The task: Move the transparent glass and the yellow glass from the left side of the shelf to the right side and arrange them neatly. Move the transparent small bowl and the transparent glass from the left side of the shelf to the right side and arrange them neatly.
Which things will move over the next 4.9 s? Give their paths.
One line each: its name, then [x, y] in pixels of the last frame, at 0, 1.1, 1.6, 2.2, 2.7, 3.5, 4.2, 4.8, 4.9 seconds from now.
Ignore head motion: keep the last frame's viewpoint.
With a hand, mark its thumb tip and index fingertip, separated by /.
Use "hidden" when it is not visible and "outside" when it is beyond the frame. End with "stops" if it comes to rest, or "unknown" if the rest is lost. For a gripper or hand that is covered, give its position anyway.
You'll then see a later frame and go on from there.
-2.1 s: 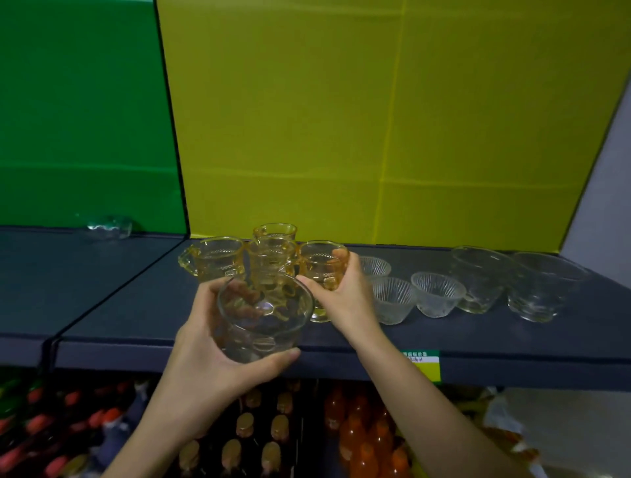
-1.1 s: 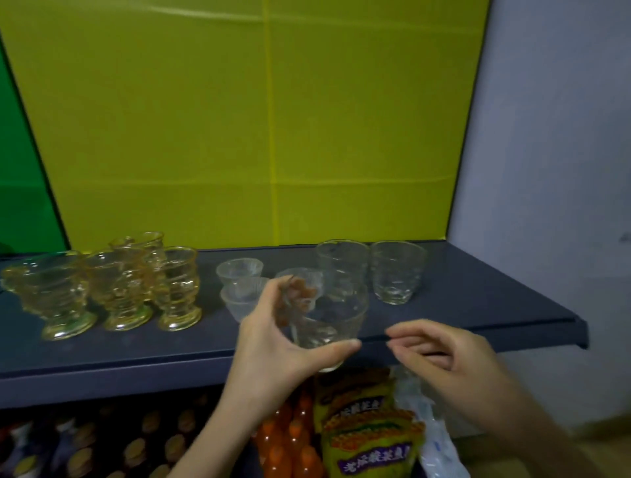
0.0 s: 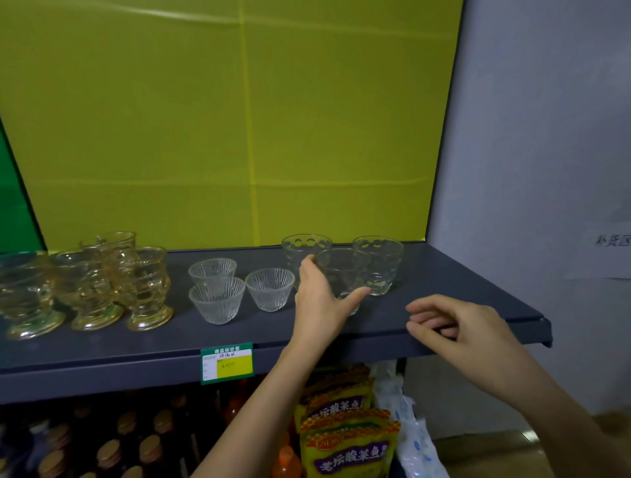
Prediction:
left hand: [372, 289]/[319, 255] outside outside outside outside outside outside outside outside
right hand: [407, 327]/[400, 314] outside outside outside outside outside outside outside unknown

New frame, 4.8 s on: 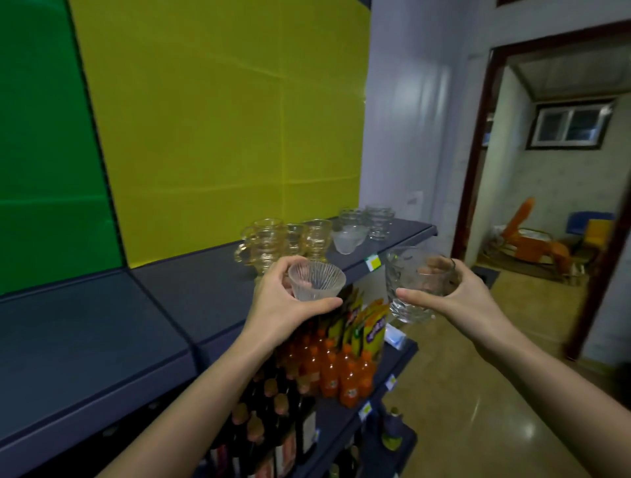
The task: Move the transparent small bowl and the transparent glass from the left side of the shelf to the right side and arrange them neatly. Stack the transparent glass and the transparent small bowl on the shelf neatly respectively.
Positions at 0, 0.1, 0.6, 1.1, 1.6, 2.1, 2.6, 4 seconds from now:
clear dimpled glass: [417, 284] [432, 279] [446, 239] [425, 222] [409, 219] [403, 217] [396, 219] [396, 217]
small ribbed glass bowl: [317, 281] [343, 274] [377, 236] [376, 233] [369, 235] stops
left hand: [342, 303]/[313, 261] [369, 296]/[337, 257] [394, 245]/[369, 226] [388, 241]/[366, 220] [379, 243]/[360, 225] [377, 242]/[356, 228] [383, 234]/[355, 234] [379, 189]/[348, 191]
right hand: [397, 296]/[420, 259] [415, 289]/[435, 254] [438, 242]/[448, 221] [422, 227]/[425, 212] [413, 222]/[405, 211] [411, 219]/[397, 209] [400, 221]/[392, 207] [391, 190]/[374, 188]

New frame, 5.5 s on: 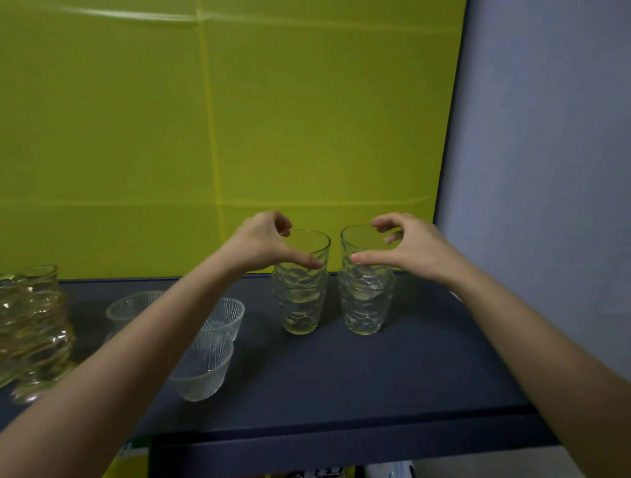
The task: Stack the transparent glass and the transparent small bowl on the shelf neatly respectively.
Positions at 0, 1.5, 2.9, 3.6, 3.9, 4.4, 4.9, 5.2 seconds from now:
clear dimpled glass: [303, 264] [330, 297] stops
clear dimpled glass: [367, 261] [377, 302] stops
small ribbed glass bowl: [200, 368] [200, 368] [200, 361] [213, 294] [212, 302] [210, 310] [211, 314] [213, 315]
small ribbed glass bowl: [125, 344] [125, 344] [133, 340] [120, 289] [131, 277] [129, 276] [148, 299] [158, 305]
small ribbed glass bowl: [223, 319] [223, 319] [223, 319] [223, 319] [223, 319] [223, 319] [214, 334] [213, 336]
small ribbed glass bowl: [134, 310] [134, 310] [134, 310] [134, 310] [134, 310] [134, 310] [144, 318] [154, 326]
left hand: [323, 263]/[295, 228] [205, 275]/[195, 259] [157, 345]/[125, 316] [141, 311]/[108, 255] [152, 298]/[115, 243] [147, 295]/[114, 255] [162, 299]/[134, 288] [167, 305]/[143, 285]
right hand: [349, 257]/[365, 222] [277, 294]/[280, 258] [143, 384]/[196, 312] [172, 304]/[224, 260] [170, 313]/[223, 270] [173, 319]/[221, 275] [176, 318]/[223, 278] [182, 322]/[225, 278]

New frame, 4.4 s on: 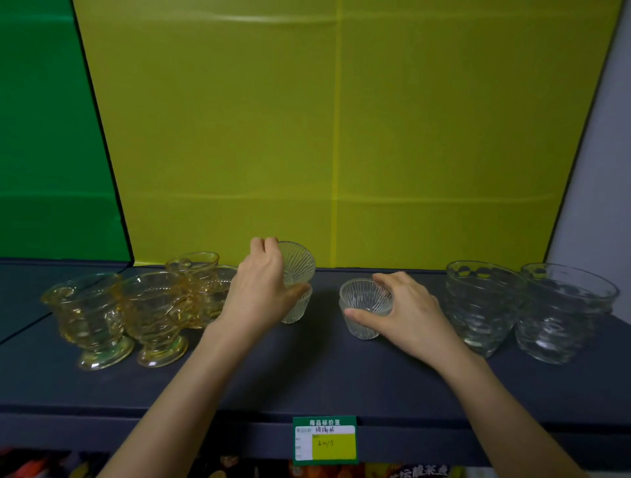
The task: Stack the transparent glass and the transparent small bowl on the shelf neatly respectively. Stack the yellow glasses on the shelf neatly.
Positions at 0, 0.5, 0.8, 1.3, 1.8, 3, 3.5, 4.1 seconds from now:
small ribbed glass bowl: [366, 301] [367, 304] [373, 306] [391, 318] [383, 317] stops
small ribbed glass bowl: [291, 265] [296, 287] [306, 293] [328, 315] stops
small ribbed glass bowl: [364, 321] [366, 324] [370, 326] [389, 340] [382, 345] hidden hidden hidden
small ribbed glass bowl: [295, 307] [297, 304] [306, 312] [328, 338] stops
yellow footed glass mug: [93, 321] [93, 321] [93, 321] [93, 321] [93, 321] [106, 291] [163, 271] [120, 263]
yellow footed glass mug: [194, 271] [194, 271] [194, 271] [194, 271] [194, 271] [192, 270] [235, 266] [210, 266]
left hand: [311, 283]/[278, 244] [316, 288]/[282, 276] [323, 294]/[291, 274] [350, 324]/[314, 277] [261, 297]/[256, 293] [108, 286]/[116, 247] [172, 274]/[170, 242] [117, 253]/[143, 242]
right hand: [342, 308]/[369, 268] [344, 307]/[369, 271] [352, 311]/[374, 271] [374, 328]/[389, 274] [328, 307]/[319, 274] [150, 268]/[205, 255] [204, 264]/[231, 244] [150, 259]/[211, 252]

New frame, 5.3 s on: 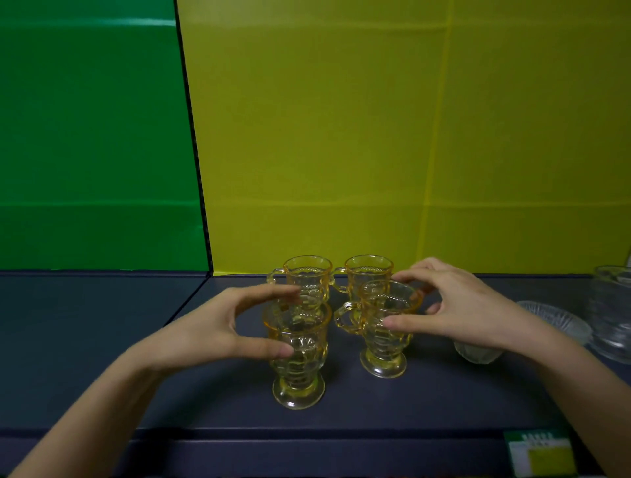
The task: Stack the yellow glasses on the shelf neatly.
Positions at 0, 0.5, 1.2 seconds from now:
yellow footed glass mug: [298, 352] [305, 333] [306, 326]
left hand: [295, 359]/[308, 291] [316, 333]/[302, 283] [321, 329]/[295, 279]
right hand: [385, 326]/[379, 274] [386, 325]/[380, 277] [371, 326]/[381, 269]

